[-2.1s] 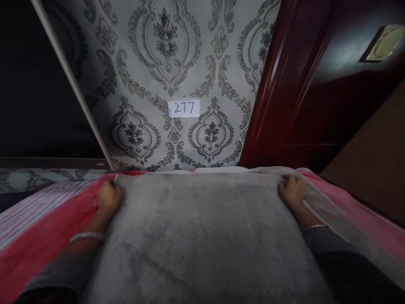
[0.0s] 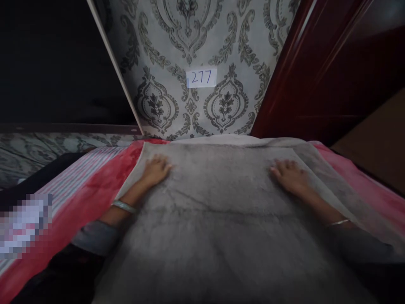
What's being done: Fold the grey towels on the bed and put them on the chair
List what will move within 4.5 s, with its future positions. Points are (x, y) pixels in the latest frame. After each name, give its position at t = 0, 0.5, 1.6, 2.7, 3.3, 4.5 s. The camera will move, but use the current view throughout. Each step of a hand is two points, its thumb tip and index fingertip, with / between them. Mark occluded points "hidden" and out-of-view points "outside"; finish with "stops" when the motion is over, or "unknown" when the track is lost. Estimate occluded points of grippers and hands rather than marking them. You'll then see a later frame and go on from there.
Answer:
grey towel: (218, 211) (221, 212) (224, 230) (219, 212) (226, 212) (231, 209)
left hand: (170, 165)/(167, 159) (137, 208)/(140, 192) (118, 265)/(121, 239) (171, 199)/(173, 183) (152, 175)/(151, 167) (119, 219)/(122, 202)
right hand: (270, 169)/(272, 163) (311, 210)/(311, 197) (337, 285)/(329, 256) (291, 200)/(289, 186) (310, 184)/(310, 178) unknown

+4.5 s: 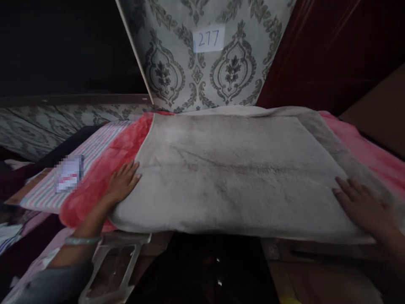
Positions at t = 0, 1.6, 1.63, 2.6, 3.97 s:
left hand: (138, 172)/(138, 162) (122, 186)/(118, 191) (121, 186)/(118, 191) (144, 173)/(140, 165) (148, 147)/(148, 139)

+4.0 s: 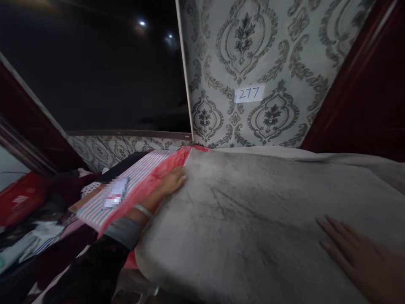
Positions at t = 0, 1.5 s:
grey towel: (269, 220) (258, 207)
left hand: (186, 178)/(186, 169) (238, 183)/(237, 171)
right hand: (327, 248)/(317, 220) (362, 177)/(365, 173)

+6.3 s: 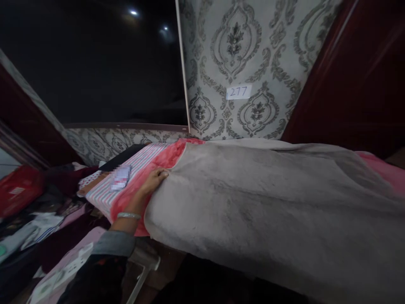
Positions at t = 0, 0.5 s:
grey towel: (266, 198) (254, 201)

